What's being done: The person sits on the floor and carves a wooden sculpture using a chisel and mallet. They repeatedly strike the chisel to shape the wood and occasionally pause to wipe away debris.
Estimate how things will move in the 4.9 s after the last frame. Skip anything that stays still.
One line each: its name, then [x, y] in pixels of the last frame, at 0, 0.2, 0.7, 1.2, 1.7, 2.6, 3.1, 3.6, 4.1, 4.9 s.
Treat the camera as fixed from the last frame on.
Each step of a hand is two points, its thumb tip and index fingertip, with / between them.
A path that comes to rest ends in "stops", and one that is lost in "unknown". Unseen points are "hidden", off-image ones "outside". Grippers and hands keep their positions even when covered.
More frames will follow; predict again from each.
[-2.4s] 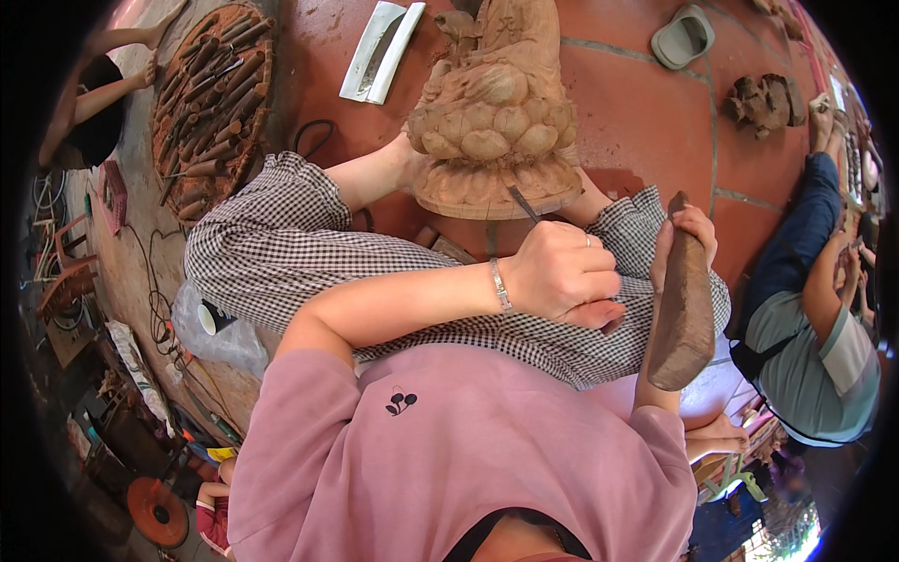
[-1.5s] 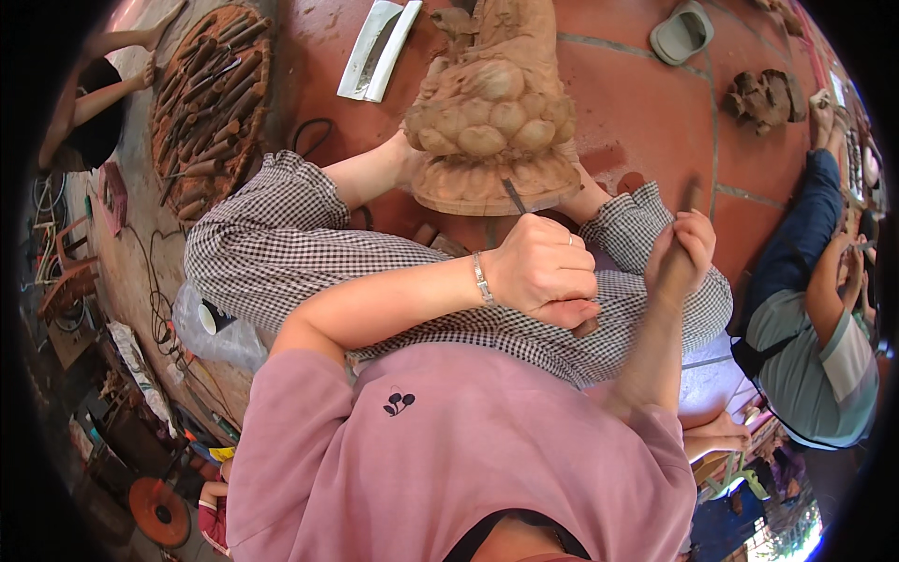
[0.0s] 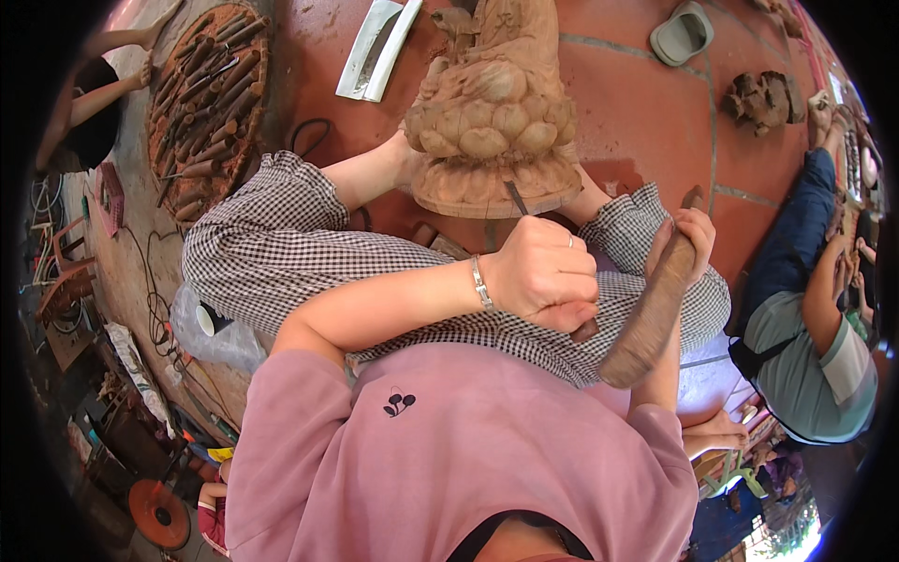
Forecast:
wood-handled carving chisel: [545, 253] [545, 244] [538, 241] [532, 243] [528, 244] [559, 299] [453, 218] [436, 205] [495, 259] [502, 272]
long wooden bar mallet: [656, 298] [676, 300] [687, 313] [689, 323] [688, 335] [739, 252] [654, 243] [640, 220] [649, 204] [659, 212]
left hand: [592, 306]/[571, 292] [600, 286]/[574, 281] [589, 278]/[571, 281] [581, 285]/[564, 284] [571, 285]/[552, 285] [614, 353]/[594, 299] [540, 255]/[505, 180] [526, 239]/[493, 179] [556, 316]/[546, 280] [552, 331]/[544, 298]
right hand: [666, 216]/[682, 222] [667, 218]/[683, 224] [666, 225]/[684, 236] [669, 233]/[690, 243] [677, 239]/[699, 255] [674, 231]/[713, 205] [662, 215]/[659, 205] [636, 207]/[651, 188] [629, 214]/[674, 178] [668, 215]/[655, 176]

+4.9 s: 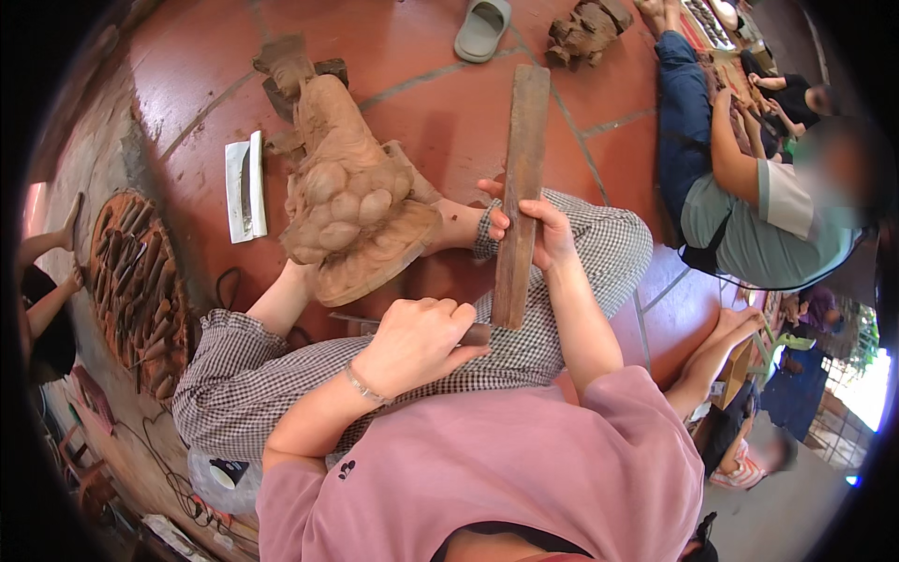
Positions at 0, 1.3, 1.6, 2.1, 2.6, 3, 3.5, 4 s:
wood-handled carving chisel: [410, 326] [416, 287] [415, 292] [410, 293] [408, 290] [411, 290] [405, 288] [402, 289]
long wooden bar mallet: [521, 197] [586, 281] [537, 290] [535, 286] [571, 291] [587, 293] [567, 302] [535, 290]
left hand: [481, 351]/[456, 328] [484, 286]/[448, 306] [473, 296]/[445, 314] [469, 298]/[442, 315] [467, 300]/[433, 317] [468, 289]/[439, 309] [458, 289]/[431, 308] [458, 292]/[430, 310]
right hand: [528, 195]/[503, 168] [540, 211]/[553, 206] [551, 210]/[555, 207] [551, 206]/[554, 206] [540, 214]/[551, 218] [541, 220]/[555, 222] [548, 217]/[556, 211] [553, 214]/[557, 213]

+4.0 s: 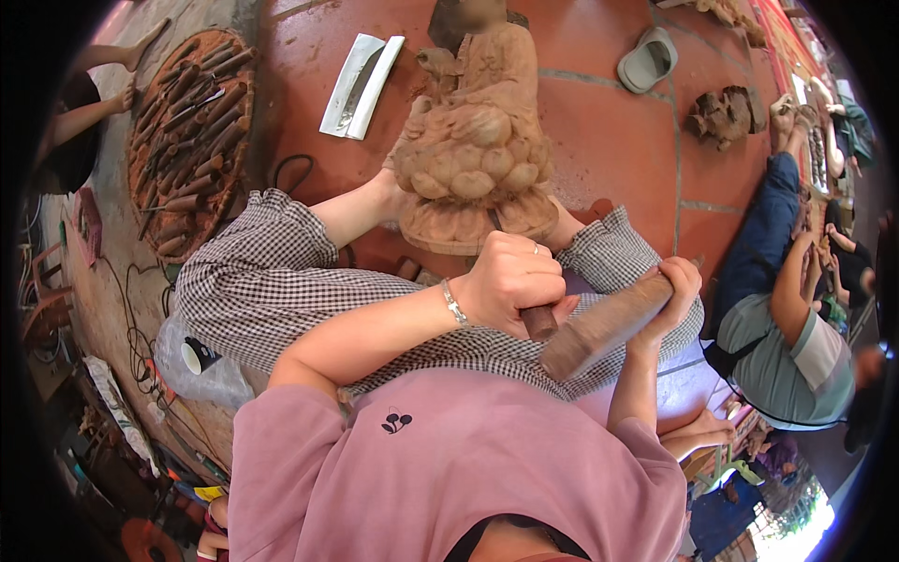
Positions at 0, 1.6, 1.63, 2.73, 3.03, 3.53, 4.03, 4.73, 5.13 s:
wood-handled carving chisel: [515, 267] [521, 275] [520, 274] [525, 282] [522, 259] [524, 275] [522, 286] [527, 289] [526, 259]
long wooden bar mallet: [610, 323] [609, 334] [609, 337] [614, 330] [612, 333] [648, 335] [635, 344] [645, 342] [604, 326]
left hand: [565, 296]/[535, 300] [572, 310]/[536, 309] [572, 307]/[537, 307] [560, 336]/[537, 320] [578, 286]/[549, 287] [569, 313]/[543, 312] [568, 323]/[531, 329] [563, 339]/[530, 333] [574, 281]/[548, 285]
right hand: [654, 268]/[665, 271] [637, 274]/[652, 272] [638, 274]/[654, 273] [628, 271]/[642, 268] [635, 270]/[651, 266] [639, 274]/[655, 273] [637, 271]/[652, 268] [630, 266]/[644, 266] [630, 271]/[646, 263]

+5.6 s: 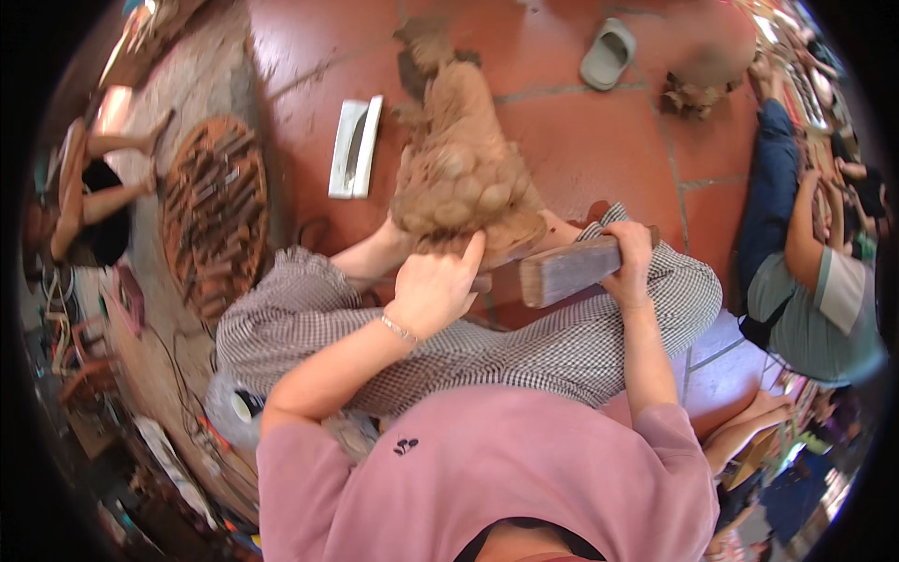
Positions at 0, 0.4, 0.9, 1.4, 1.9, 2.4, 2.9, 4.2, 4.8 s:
wood-handled carving chisel: [428, 287] [414, 255] [398, 223] [400, 243] [405, 233] [454, 240] [453, 212] [461, 274] [385, 180]
long wooden bar mallet: [583, 264] [588, 262] [584, 279] [577, 270] [578, 282] [567, 271] [542, 273] stops
carved wooden Buddha statue: [458, 152] [472, 160] [453, 150] [453, 158] [473, 148] [476, 135] [475, 142] [456, 170] [446, 174]
left hand: [470, 284]/[473, 239] [451, 268]/[451, 237] [425, 253]/[427, 221] [429, 267]/[427, 236] [432, 247]/[435, 225] [457, 261]/[457, 246] [484, 255]/[477, 250] [490, 305]/[483, 300] [411, 214]/[409, 199]
right hand: [596, 251]/[604, 231] [568, 253]/[571, 231] [555, 267]/[548, 250] [550, 269]/[543, 253] [543, 289]/[539, 276] [562, 283]/[548, 265] [481, 109]/[515, 73] [459, 154]/[479, 99] [317, 449]/[276, 416]

